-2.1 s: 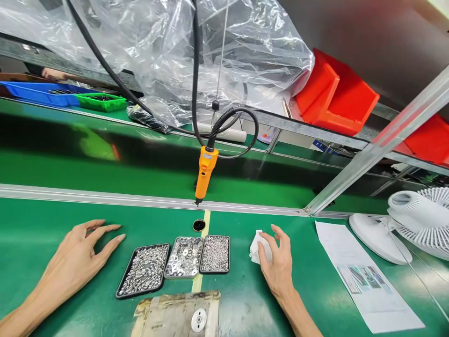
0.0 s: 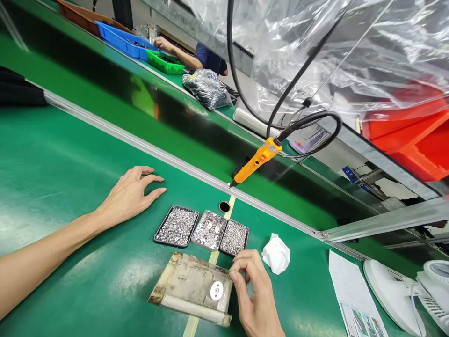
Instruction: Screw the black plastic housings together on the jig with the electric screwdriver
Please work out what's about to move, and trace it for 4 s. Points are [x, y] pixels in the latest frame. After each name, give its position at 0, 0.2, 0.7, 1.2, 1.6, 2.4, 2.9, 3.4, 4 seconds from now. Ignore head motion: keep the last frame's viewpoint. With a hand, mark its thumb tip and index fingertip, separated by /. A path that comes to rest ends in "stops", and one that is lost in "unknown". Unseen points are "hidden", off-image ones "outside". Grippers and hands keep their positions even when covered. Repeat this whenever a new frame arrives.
right hand: [240, 269]/[233, 276] [229, 282]/[222, 288] [230, 285]/[221, 286] [228, 289]/[222, 289] stops

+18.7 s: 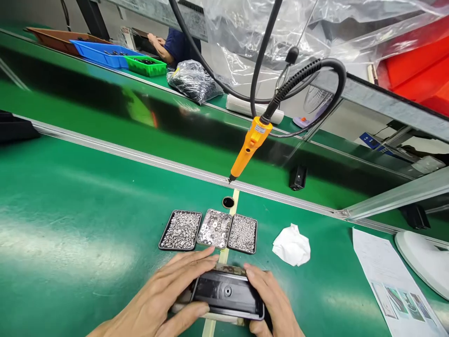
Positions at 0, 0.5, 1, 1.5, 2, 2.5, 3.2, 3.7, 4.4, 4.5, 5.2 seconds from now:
orange electric screwdriver: [250, 148] [250, 148] [250, 148] [250, 148] [250, 148] [250, 148] [250, 148] [250, 148] [250, 148] [250, 148] [267, 163]
left hand: [200, 305]/[215, 263] [205, 306]/[218, 263] [196, 250]/[203, 249] [218, 224]/[216, 232] [221, 286]/[221, 301] [200, 325]/[232, 294] [183, 227]/[184, 227] [186, 231]/[184, 242] [182, 233]/[189, 235] [181, 234]/[189, 235] [187, 232]/[190, 234]
right hand: [252, 333]/[249, 275] [250, 324]/[249, 275] [229, 335]/[245, 270] outside/[244, 273] outside/[243, 273] outside/[243, 272] outside/[245, 269] [232, 331]/[245, 264] [269, 238]/[259, 210] [257, 201]/[260, 184] [246, 173]/[255, 160]

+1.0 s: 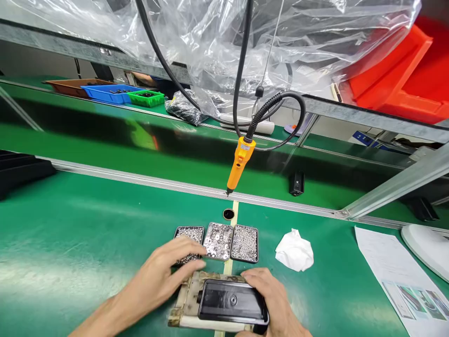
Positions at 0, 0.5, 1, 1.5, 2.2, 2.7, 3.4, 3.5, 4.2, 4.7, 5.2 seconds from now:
orange electric screwdriver: [240, 164] [240, 164] [240, 164] [240, 164] [240, 164] [240, 164] [240, 164] [240, 164] [256, 175] [265, 190] [273, 203]
left hand: [199, 262]/[206, 261] [220, 236]/[218, 244] [224, 294]/[226, 309] outside/[235, 301] [187, 242]/[188, 242] [189, 247]/[188, 257] [187, 249]/[193, 250] [186, 250]/[192, 250] [191, 248]/[194, 249] [192, 247]/[193, 253] [209, 260]/[205, 259]
right hand: outside/[247, 277] outside/[246, 280] outside/[245, 280] outside/[245, 279] outside/[247, 276] outside/[247, 271] [264, 243]/[254, 218] [251, 209]/[253, 194] [238, 186]/[247, 172] [239, 197]/[244, 180] [244, 205]/[239, 197]

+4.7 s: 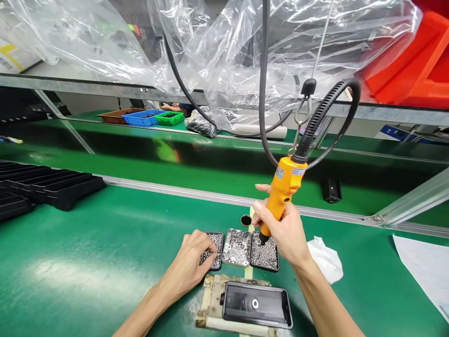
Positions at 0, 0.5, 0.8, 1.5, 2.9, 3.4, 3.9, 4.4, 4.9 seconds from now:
orange electric screwdriver: [281, 195] [289, 207] [294, 220] [280, 224] [260, 187] stops
black plastic housing: [256, 305] [256, 305] [256, 305] [256, 305] hidden [252, 289] [250, 288] [252, 290] [254, 292]
left hand: [213, 253]/[214, 258] [230, 265]/[226, 264] [230, 272]/[232, 256] [223, 269]/[232, 248] unknown
right hand: [256, 203]/[259, 186] [260, 209]/[255, 202] [260, 222]/[253, 222] [248, 225]/[242, 224] [244, 185]/[249, 189] stops

